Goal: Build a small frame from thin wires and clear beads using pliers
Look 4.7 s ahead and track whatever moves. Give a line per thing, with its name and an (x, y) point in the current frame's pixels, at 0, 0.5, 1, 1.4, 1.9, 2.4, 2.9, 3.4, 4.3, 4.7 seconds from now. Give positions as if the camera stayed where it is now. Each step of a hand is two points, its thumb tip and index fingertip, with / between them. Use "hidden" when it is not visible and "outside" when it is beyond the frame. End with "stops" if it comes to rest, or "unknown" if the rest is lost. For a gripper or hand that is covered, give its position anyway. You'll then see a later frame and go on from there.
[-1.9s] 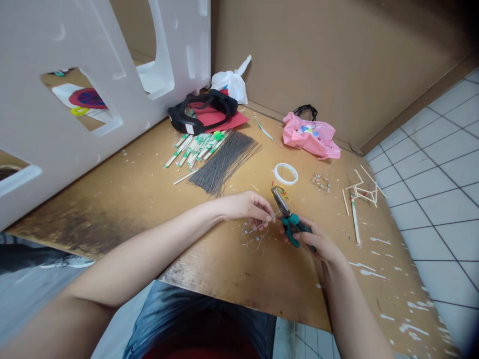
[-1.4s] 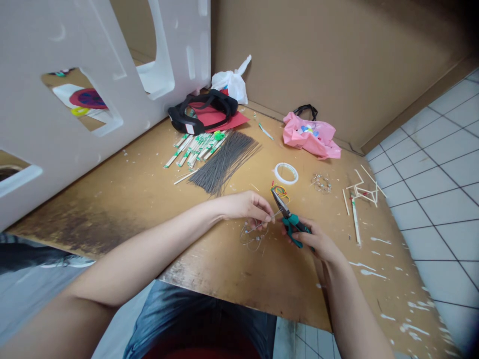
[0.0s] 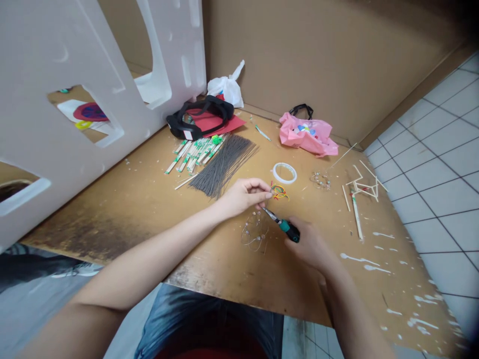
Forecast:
teal-handled pliers: (284, 225) (279, 230) (277, 231) (275, 232) (276, 235) (294, 221) (301, 208) (293, 219) (309, 206) (305, 208)
thin wire: (314, 179) (289, 196) (287, 200) (287, 203) (322, 221) (290, 198) (267, 180) (301, 184) (258, 170) (255, 167)
left hand: (273, 196)/(270, 194) (278, 207)/(279, 207) (279, 212)/(282, 211) (279, 216)/(280, 218) (277, 225)/(276, 228) (266, 190)/(261, 191) (262, 199)/(264, 200) (280, 213)/(285, 217) (259, 197)/(258, 200) (263, 192)/(260, 197)
right hand: (289, 238)/(287, 235) (285, 240)/(284, 236) (284, 241)/(283, 237) (282, 241)/(281, 235) (285, 241)/(281, 234) (298, 234)/(293, 227) (292, 218)/(289, 209) (283, 231)/(276, 214) (299, 217)/(294, 201) (294, 218)/(290, 203)

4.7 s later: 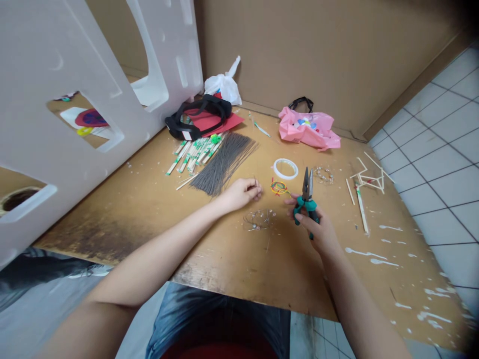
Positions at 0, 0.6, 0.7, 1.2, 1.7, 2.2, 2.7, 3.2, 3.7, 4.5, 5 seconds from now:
teal-handled pliers: (306, 203) (296, 224) (297, 225) (305, 225) (307, 207) (299, 203) (297, 211) (297, 211) (298, 213) (291, 213) (284, 219)
short whitish tube: (257, 186) hidden hidden hidden (263, 190) (270, 193) (277, 199) (278, 208) (278, 209) (272, 209) (269, 199)
thin wire: (254, 165) (305, 177) (301, 176) (284, 171) (272, 168) (286, 161) (293, 177) (290, 194) (291, 196) (301, 186) (276, 182)
left hand: (263, 189)/(261, 194) (280, 222)/(287, 229) (281, 222)/(288, 228) (282, 217)/(283, 217) (263, 193)/(262, 194) (270, 197)/(269, 196) (278, 209)/(276, 207) (279, 217)/(278, 217) (278, 217)/(279, 218) (272, 219)/(271, 218) (276, 194)/(275, 193)
right hand: (296, 214)/(292, 199) (288, 238)/(278, 215) (289, 238)/(279, 215) (296, 240)/(284, 213) (298, 219)/(291, 202) (293, 215)/(291, 202) (294, 223)/(288, 212) (297, 226)/(288, 217) (295, 225)/(289, 221) (292, 224)/(289, 221) (290, 232)/(288, 226)

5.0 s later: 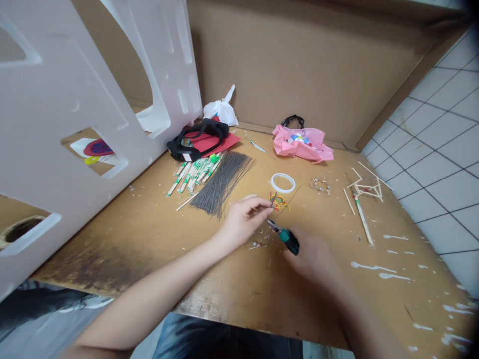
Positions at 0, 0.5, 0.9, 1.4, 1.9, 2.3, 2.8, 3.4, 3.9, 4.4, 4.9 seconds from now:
teal-handled pliers: (284, 234) (279, 238) (282, 234) (300, 217) (297, 221) (296, 224) (297, 226) (293, 228) stops
short whitish tube: (266, 215) (263, 204) (261, 196) (257, 200) (268, 205) (271, 211) (271, 216) (273, 225) stops
thin wire: (272, 198) (286, 203) (259, 183) (257, 191) (271, 193) (276, 205) (278, 206) (284, 212) (282, 216) stops
left hand: (272, 210)/(272, 209) (274, 217)/(277, 217) (264, 201)/(260, 200) (258, 207)/(255, 209) (271, 215)/(270, 211) (272, 221)/(277, 213) (270, 226)/(277, 219) (271, 233)/(279, 231) stops
right hand: (290, 248)/(288, 241) (286, 251)/(284, 245) (289, 246)/(287, 239) (301, 230)/(299, 224) (297, 235)/(293, 232) (296, 238)/(293, 236) (295, 239)/(294, 239) (293, 241)/(287, 239) (291, 241)/(288, 241) stops

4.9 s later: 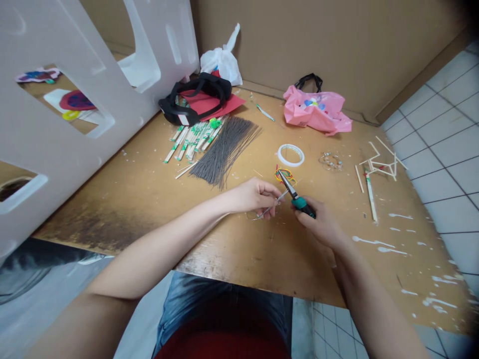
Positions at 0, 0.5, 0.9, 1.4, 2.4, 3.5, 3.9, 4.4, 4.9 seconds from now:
teal-handled pliers: (298, 201) (296, 200) (296, 200) (296, 200) (296, 202) (296, 201) (297, 197) (303, 193) (308, 190)
short whitish tube: (278, 198) (279, 195) (282, 196) (282, 195) (280, 197) (277, 198) (277, 197) (269, 189) (284, 191)
left hand: (277, 206)/(285, 205) (280, 201)/(284, 204) (285, 201)/(287, 205) (284, 201)/(287, 204) (283, 202)/(286, 206) (279, 200)/(281, 204) (279, 200)/(279, 204) (276, 183)/(274, 184) (289, 190)/(282, 189)
right hand: (297, 212)/(293, 211) (293, 212)/(290, 208) (295, 216)/(286, 210) (295, 214)/(287, 207) (294, 214)/(289, 211) (292, 209)/(291, 210) (298, 206)/(299, 205) (304, 201)/(307, 194) (294, 199)/(288, 199)

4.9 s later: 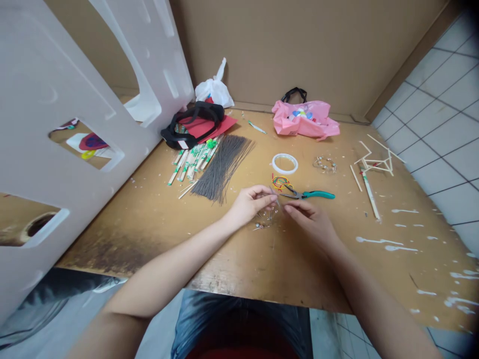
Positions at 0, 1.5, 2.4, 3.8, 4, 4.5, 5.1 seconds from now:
short whitish tube: (276, 199) (281, 207) (289, 210) (290, 208) (290, 205) (289, 203) (296, 200)
left hand: (280, 198)/(275, 197) (284, 203)/(277, 208) (275, 183)/(275, 184) (244, 163)/(245, 161) (239, 169)/(237, 162) (234, 170)/(233, 168) (237, 158)/(238, 159)
right hand: (288, 206)/(284, 206) (284, 212)/(282, 215) (298, 216)/(294, 219) (299, 214)/(297, 218) (296, 214)/(292, 216) (296, 213)/(293, 216) (302, 210)/(298, 211)

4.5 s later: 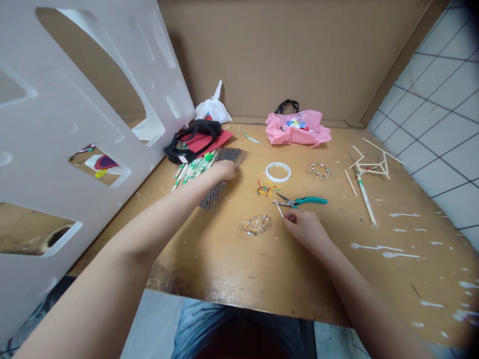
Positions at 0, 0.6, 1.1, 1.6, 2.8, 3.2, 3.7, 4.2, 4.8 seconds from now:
short whitish tube: (281, 210) (286, 207) (285, 206) (275, 215) (273, 214) (273, 214) (273, 213) (281, 209) (268, 212)
thin straight wire: hidden (228, 157) (204, 109) (258, 165) (254, 150) (254, 151) (254, 152) (278, 141) (280, 131)
left hand: (229, 180)/(228, 179) (230, 169)/(232, 170) (212, 132)/(211, 135) (264, 162)/(259, 167) (262, 157)/(258, 161) (263, 158)/(259, 161) (263, 159)/(258, 162) (275, 200)/(276, 199) (271, 208)/(270, 209)
right hand: (287, 220)/(285, 223) (293, 217)/(289, 217) (286, 214)/(289, 213) (275, 222)/(272, 224) (273, 226)/(271, 229) (273, 226)/(272, 230) (272, 226)/(272, 229) (277, 214)/(275, 214) (273, 220)/(269, 217)

